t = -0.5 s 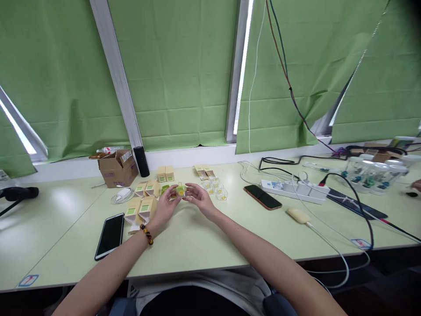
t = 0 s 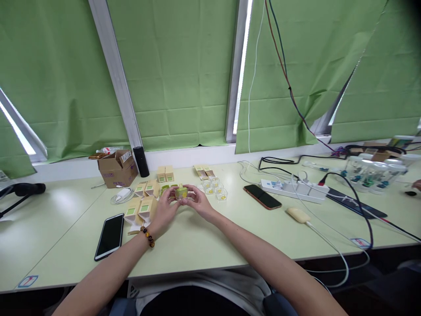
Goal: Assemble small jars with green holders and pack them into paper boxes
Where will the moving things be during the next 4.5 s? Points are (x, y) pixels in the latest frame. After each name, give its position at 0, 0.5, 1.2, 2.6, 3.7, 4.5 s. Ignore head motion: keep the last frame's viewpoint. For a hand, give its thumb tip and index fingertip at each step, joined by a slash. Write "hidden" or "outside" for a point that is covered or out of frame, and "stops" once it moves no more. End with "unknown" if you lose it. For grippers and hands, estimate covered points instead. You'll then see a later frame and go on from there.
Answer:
green holder with small jar and clear cover: (182, 192) (189, 190) (186, 191) (189, 213) stops
small tan paper box: (199, 172) (199, 172) (199, 172) (200, 172) hidden (180, 177)
left hand: (183, 198)/(179, 188) (183, 201)/(178, 189) (180, 196)/(177, 189) (192, 218)/(190, 210) unknown
right hand: (182, 201)/(183, 187) (194, 186)/(192, 184) (187, 194)/(191, 182) (202, 182)/(201, 181) (191, 191)/(186, 192) (192, 185)/(193, 170)

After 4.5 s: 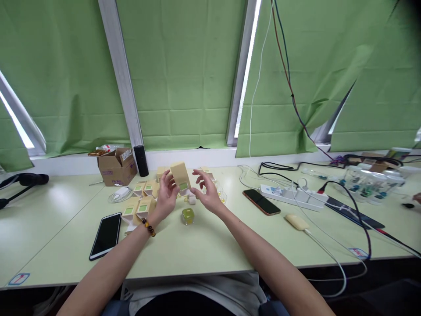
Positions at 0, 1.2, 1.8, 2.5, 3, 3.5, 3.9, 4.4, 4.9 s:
small tan paper box: (180, 178) (186, 188) (186, 195) (186, 193) (186, 192) (188, 189) (186, 187) stops
left hand: (179, 185)/(171, 171) (181, 198)/(174, 180) (177, 190)/(181, 186) (181, 194)/(184, 188) (182, 194)/(185, 189) (188, 204)/(186, 183) (185, 199)/(184, 186) (181, 195)/(179, 188) (181, 194)/(180, 189)
right hand: (192, 187)/(194, 172) (190, 200)/(194, 181) (190, 195)/(187, 187) (190, 197)/(188, 184) (190, 193)/(188, 186) (193, 189)/(191, 183) (191, 193)/(189, 184) (188, 199)/(186, 187) (186, 201)/(185, 188)

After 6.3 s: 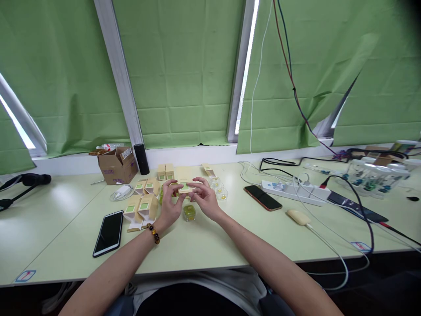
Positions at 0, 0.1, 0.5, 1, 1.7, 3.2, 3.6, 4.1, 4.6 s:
green holder with small jar and clear cover: (189, 213) (189, 213) (189, 213) (189, 213) (189, 211) (200, 182) (199, 183) (195, 184) (190, 188)
small tan paper box: (185, 186) (185, 186) (184, 185) (180, 181) (171, 181) (187, 205) stops
left hand: (184, 192)/(183, 188) (184, 192)/(183, 189) (184, 193)/(180, 182) (182, 194)/(172, 180) (173, 185)/(166, 176) (180, 197)/(182, 193) (180, 197)/(183, 195) (187, 197)/(188, 194) (182, 197)/(186, 193)
right hand: (189, 192)/(187, 185) (189, 192)/(187, 186) (189, 193)/(187, 184) (186, 205)/(177, 194) (191, 218)/(185, 205) (198, 185)/(199, 176) (198, 185)/(199, 176) (194, 189)/(196, 179) (190, 194)/(190, 184)

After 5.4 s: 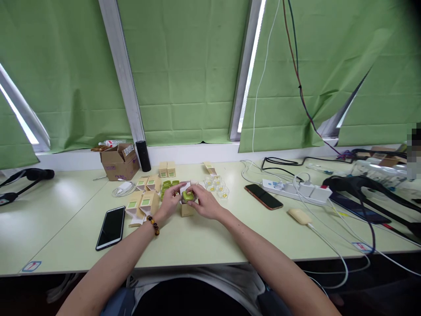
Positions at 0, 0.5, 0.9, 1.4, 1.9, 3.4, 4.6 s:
left hand: (181, 198)/(188, 184) (181, 198)/(188, 185) (182, 196)/(189, 185) (180, 196)/(188, 185) (182, 198)/(186, 186) (179, 201)/(181, 196) (182, 199)/(186, 192)
right hand: (189, 202)/(187, 196) (189, 195)/(188, 197) (187, 197)/(186, 200) (192, 188)/(190, 190) (193, 193)/(195, 186) (190, 197)/(189, 196) (191, 203)/(189, 205)

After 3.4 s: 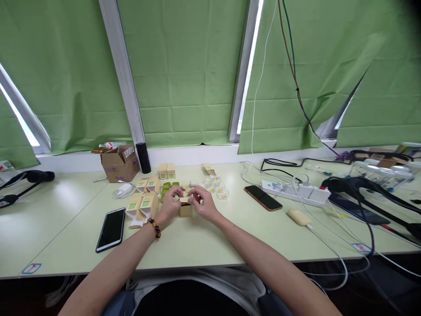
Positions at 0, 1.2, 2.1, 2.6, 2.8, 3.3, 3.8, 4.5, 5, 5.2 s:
small tan paper box: (186, 207) (186, 207) (186, 205) (186, 204) (186, 204) (187, 204) (189, 204) (184, 178) (183, 174) (183, 175)
left hand: (179, 202)/(181, 198) (181, 201)/(186, 193) (179, 198)/(183, 190) (176, 192)/(178, 188) (175, 193)/(177, 188) (174, 195)/(177, 189) (186, 195)/(184, 189) (183, 182)/(186, 170) (182, 175)/(185, 169) (180, 176)/(184, 168)
right hand: (190, 199)/(189, 197) (190, 205)/(189, 207) (194, 207)/(191, 200) (200, 201)/(202, 200) (197, 206)/(203, 204) (204, 202)/(203, 204) (202, 207)/(202, 209) (198, 208)/(200, 210) stops

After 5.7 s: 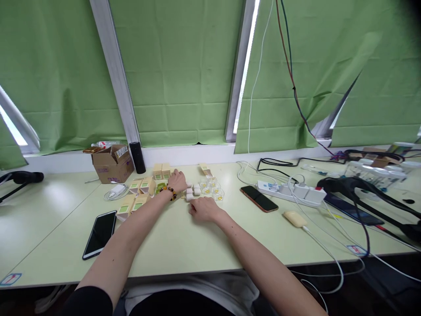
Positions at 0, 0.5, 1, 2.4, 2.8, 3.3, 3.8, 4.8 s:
green plastic holder: hidden hidden hidden (159, 200) (161, 198) (178, 192) (177, 191) (179, 196)
left hand: (186, 184)/(182, 177) (186, 180)/(182, 172) (186, 174)/(182, 170) (164, 198)/(157, 191) (163, 200)/(161, 192) (177, 198)/(171, 185) (174, 196)/(179, 188) (183, 202)/(179, 190)
right hand: (193, 210)/(195, 211) (193, 211)/(194, 210) (193, 212)/(195, 211) (191, 210)/(193, 211) (190, 210)/(193, 211) (189, 200)/(190, 201) (189, 196)/(187, 189) (185, 194)/(184, 186)

